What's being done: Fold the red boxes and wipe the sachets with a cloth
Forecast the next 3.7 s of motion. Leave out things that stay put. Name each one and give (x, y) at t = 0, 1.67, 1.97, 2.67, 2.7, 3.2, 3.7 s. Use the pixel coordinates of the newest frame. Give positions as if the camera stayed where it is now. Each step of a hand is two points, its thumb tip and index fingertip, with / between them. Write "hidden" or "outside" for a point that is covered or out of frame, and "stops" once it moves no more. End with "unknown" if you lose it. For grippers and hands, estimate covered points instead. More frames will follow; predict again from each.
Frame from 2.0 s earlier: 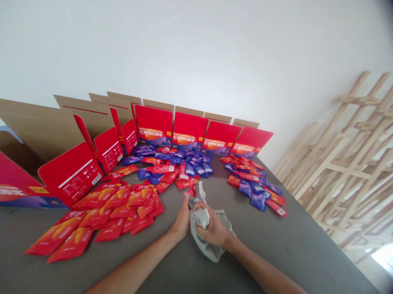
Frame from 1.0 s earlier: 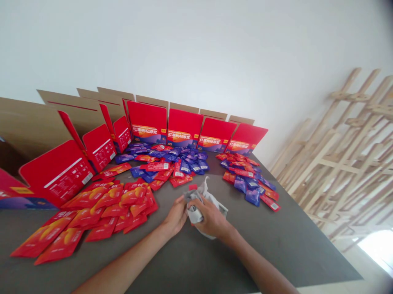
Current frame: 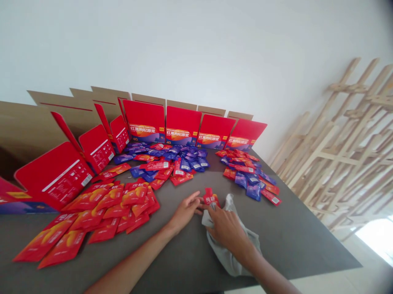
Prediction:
grey cloth: (232, 238) (234, 221) (223, 232) (209, 243) (209, 242) (211, 206) (200, 229)
red sachet: (211, 201) (230, 190) stops
red sachet: (135, 195) (139, 190) (150, 196) (181, 212) (184, 212) (190, 207) (187, 204)
left hand: (204, 200)/(203, 193) (144, 194)/(128, 178) unknown
right hand: (209, 226)/(204, 209) (213, 214)/(206, 203) (207, 232)/(201, 225) (187, 246)/(182, 237) (189, 243)/(184, 234) (210, 189)/(210, 185) (192, 204)/(191, 202)

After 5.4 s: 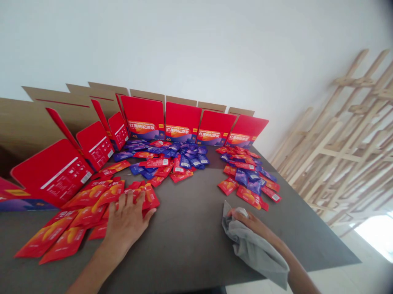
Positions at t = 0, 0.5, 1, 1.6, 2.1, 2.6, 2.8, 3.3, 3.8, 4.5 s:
grey cloth: (253, 247) (231, 243) (217, 248) (213, 204) (197, 226) (219, 213) (200, 221) (205, 227) (231, 239) (272, 203)
red sachet: hidden (129, 197) (193, 208) (189, 215) (185, 205) (193, 225) (189, 230) (189, 231) (212, 216) (245, 186)
left hand: (148, 204)/(140, 192) (136, 200)/(141, 188) (191, 226)/(195, 206) (185, 213)/(193, 208) (181, 214)/(184, 201) (193, 217)/(191, 205) (190, 214)/(192, 204) (190, 217)/(193, 208) (190, 217)/(189, 206) (150, 198)/(137, 190)
right hand: (232, 211)/(228, 217) (211, 214)/(207, 219) (200, 205)/(195, 211) (210, 198)/(212, 189) (194, 227)/(192, 214) (215, 216)/(217, 209) (200, 235)/(192, 224) (199, 224)/(195, 217) (222, 219)/(227, 226) (253, 196)/(249, 189)

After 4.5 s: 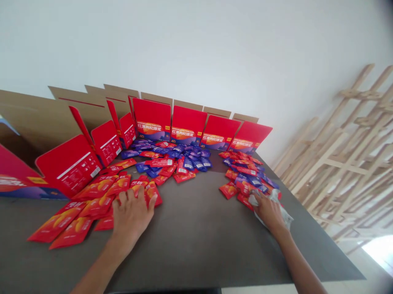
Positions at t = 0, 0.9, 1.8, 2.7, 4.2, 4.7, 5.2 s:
grey cloth: (273, 210) (264, 215) (199, 236) (226, 236) (270, 240) (273, 212) (273, 215)
red sachet: (154, 194) (146, 186) (179, 211) (194, 228) (261, 190) (248, 188) (248, 188)
left hand: (153, 195)/(141, 187) (144, 194)/(145, 191) (177, 205)/(180, 206) (195, 218)/(195, 210) (185, 219)/(188, 204) (138, 212)/(127, 202) (145, 207)/(130, 205)
right hand: (254, 202)/(251, 195) (258, 201)/(258, 200) (188, 245)/(185, 232) (213, 240)/(216, 240) (264, 200)/(266, 203) (258, 184)/(263, 188) (259, 186)/(262, 187)

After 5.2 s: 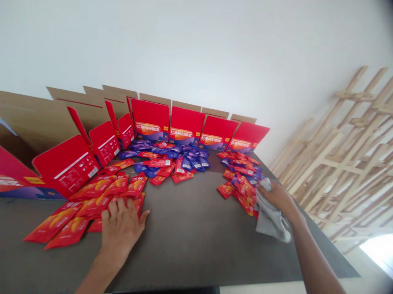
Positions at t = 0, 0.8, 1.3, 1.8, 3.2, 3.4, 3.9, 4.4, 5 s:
grey cloth: (270, 215) (193, 238) (191, 244) (211, 229) (231, 254) (271, 220) (263, 207) (273, 213) (250, 215)
red sachet: (138, 204) (178, 223) (183, 207) (179, 233) (206, 227) (267, 176) (243, 182) stops
red sachet: (122, 212) (122, 212) (122, 212) (122, 212) (122, 212) (122, 212) (122, 212) (126, 206) (132, 205)
left hand: (143, 207)/(128, 205) (175, 220)/(178, 227) (175, 223)/(178, 221) (188, 226)/(182, 208) (190, 226)/(197, 212) (177, 221)/(176, 205) (126, 212)/(125, 200) (127, 209)/(113, 196) (122, 220)/(127, 204)
right hand: (256, 185)/(259, 187) (188, 229)/(187, 225) (181, 249)/(177, 236) (212, 221)/(215, 220) (222, 228)/(225, 233) (271, 184)/(271, 188) (250, 180)/(254, 186) (264, 180)/(265, 185) (248, 191)/(248, 194)

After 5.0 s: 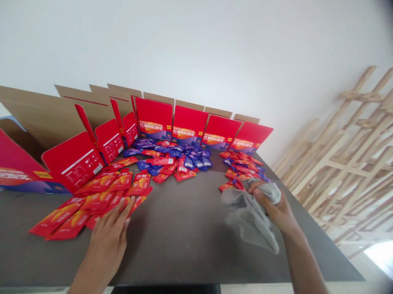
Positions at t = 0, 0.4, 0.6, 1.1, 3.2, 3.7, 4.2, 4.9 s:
grey cloth: (253, 214) (195, 214) (186, 229) (203, 219) (288, 237) (288, 226) (217, 219) (197, 226)
red sachet: (136, 201) (183, 208) (176, 206) (185, 221) (265, 205) stops
red sachet: (98, 201) (98, 201) (98, 201) (98, 201) hidden hidden (142, 215) (192, 232)
left hand: (126, 215)/(131, 200) (176, 225)/(180, 210) (173, 224)/(176, 205) (187, 227)/(182, 207) (122, 202)/(110, 192) unknown
right hand: (252, 190)/(251, 193) (195, 209)/(198, 202) (180, 232)/(182, 222) (206, 203)/(209, 200) (270, 205)/(280, 209) (283, 191)/(286, 192) (229, 209)/(228, 206) (197, 209)/(197, 207)

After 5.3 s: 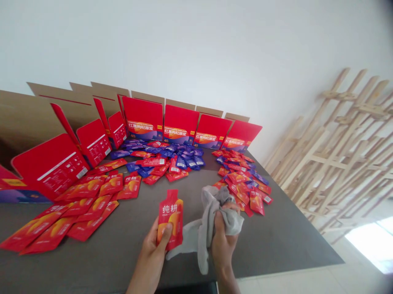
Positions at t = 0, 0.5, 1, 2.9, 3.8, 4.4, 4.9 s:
grey cloth: (212, 220) (181, 245) (201, 248) (237, 210) (181, 235) (202, 225) (186, 232)
red sachet: (170, 220) (167, 204) (185, 221) hidden (253, 200) stops
red sachet: (78, 207) (78, 207) (78, 207) (145, 216) (176, 207) (170, 230) (163, 212)
left hand: (172, 222)/(171, 210) (162, 218)/(166, 207) (178, 225)/(183, 214) (142, 225)/(147, 219) (169, 223)/(173, 214) (173, 219)/(168, 206) (161, 212)/(161, 203)
right hand: (216, 211)/(218, 212) (169, 249)/(166, 239) (194, 215)/(194, 218) (245, 206)/(250, 198) (176, 234)/(176, 225) (194, 229)/(197, 228) (165, 257)/(159, 243)

